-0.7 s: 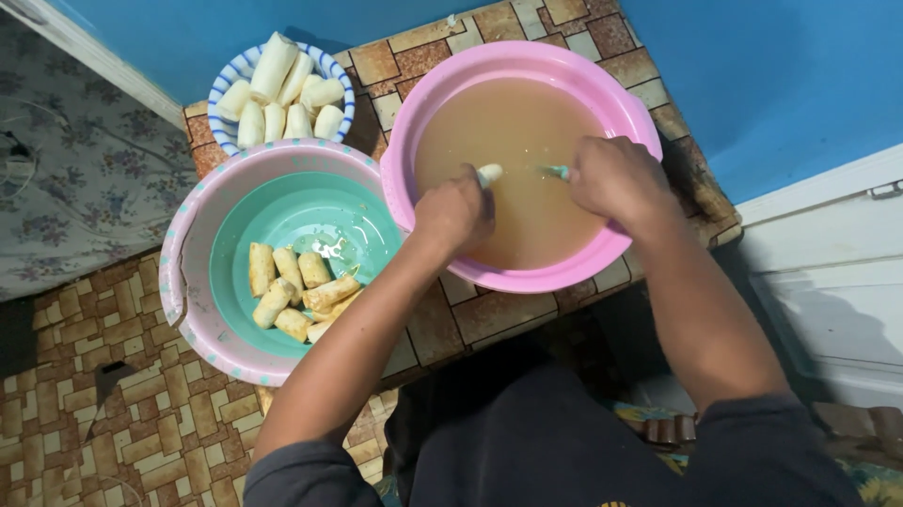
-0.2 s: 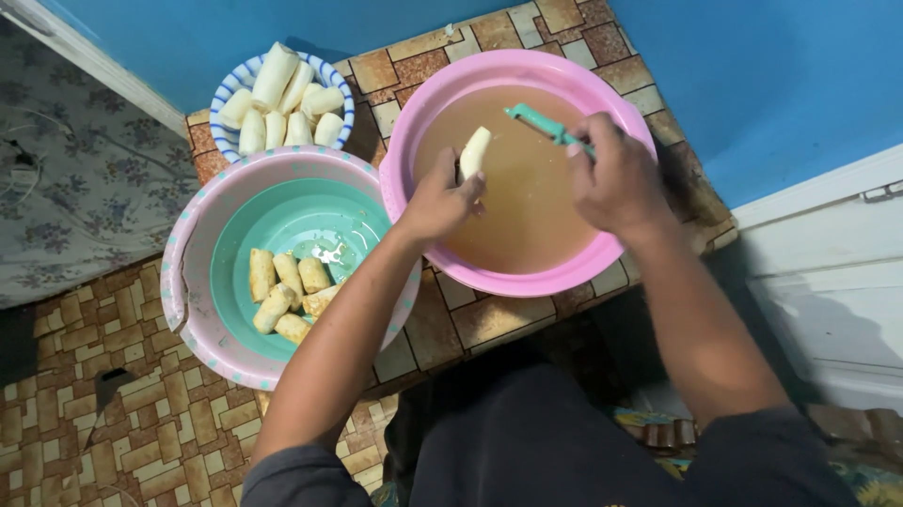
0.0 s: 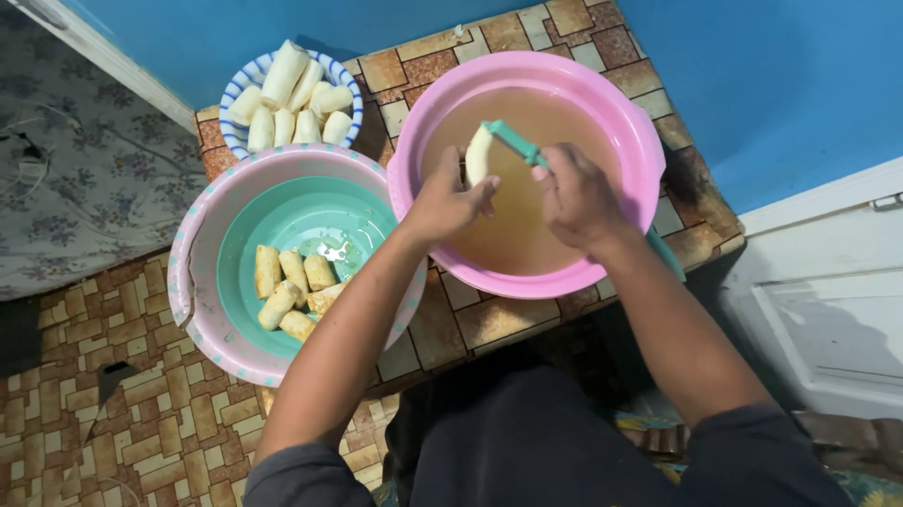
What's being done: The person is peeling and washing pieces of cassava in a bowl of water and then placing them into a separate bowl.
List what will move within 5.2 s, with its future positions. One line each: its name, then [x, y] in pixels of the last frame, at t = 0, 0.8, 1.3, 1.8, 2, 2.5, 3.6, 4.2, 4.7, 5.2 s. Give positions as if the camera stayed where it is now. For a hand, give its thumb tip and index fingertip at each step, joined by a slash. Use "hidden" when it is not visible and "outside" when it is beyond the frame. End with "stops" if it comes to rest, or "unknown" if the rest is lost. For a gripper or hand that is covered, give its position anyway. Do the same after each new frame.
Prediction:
peeled white cassava piece: [478, 156] [485, 166] [488, 168] [487, 170] [486, 171] [496, 184] [473, 155] [482, 171] [490, 168] [482, 170]
teal vegetable peeler: [521, 146] [503, 162] [520, 141] [519, 141] [522, 146] [548, 140] [496, 155] [504, 150] [522, 129] [523, 137]
left hand: [496, 183]/[479, 164] [501, 188]/[489, 167] [500, 190]/[490, 165] [507, 198]/[480, 166] [503, 195]/[476, 166] [491, 205]/[479, 187] [475, 173]/[474, 169] [478, 181]/[484, 186] [478, 183]/[485, 198] [469, 182]/[489, 189]
right hand: [543, 170]/[539, 162] [533, 182]/[536, 176] [541, 171]/[549, 166] [539, 167]/[546, 164] [542, 170]/[548, 168] [567, 170]/[576, 150] [526, 173]/[523, 164] [532, 173]/[535, 168] [544, 158]/[546, 151] [545, 164]/[545, 160]

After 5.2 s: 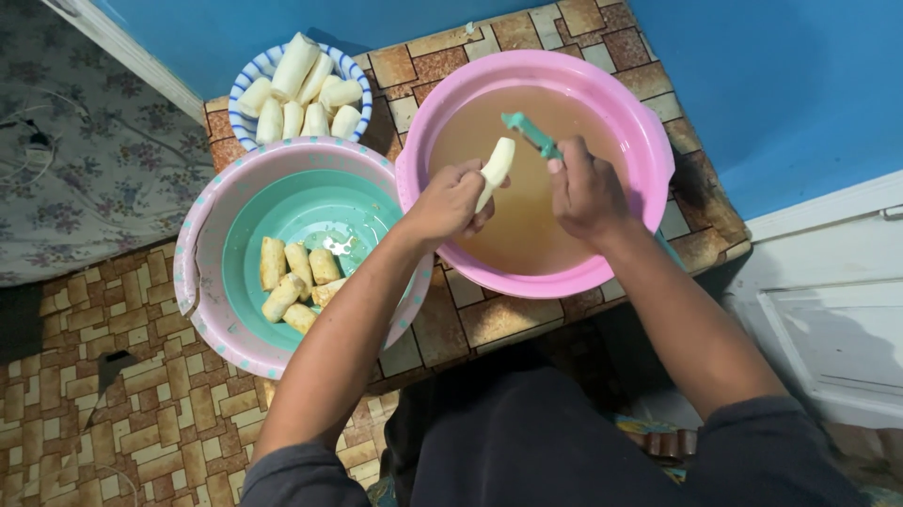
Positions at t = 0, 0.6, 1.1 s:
teal vegetable peeler: [536, 137] [513, 178] [537, 143]
left hand: [482, 181]/[501, 189] [479, 170]/[500, 199] [487, 160]/[503, 203]
right hand: [557, 164]/[557, 161] [538, 189]/[537, 184] [557, 170]/[558, 162]

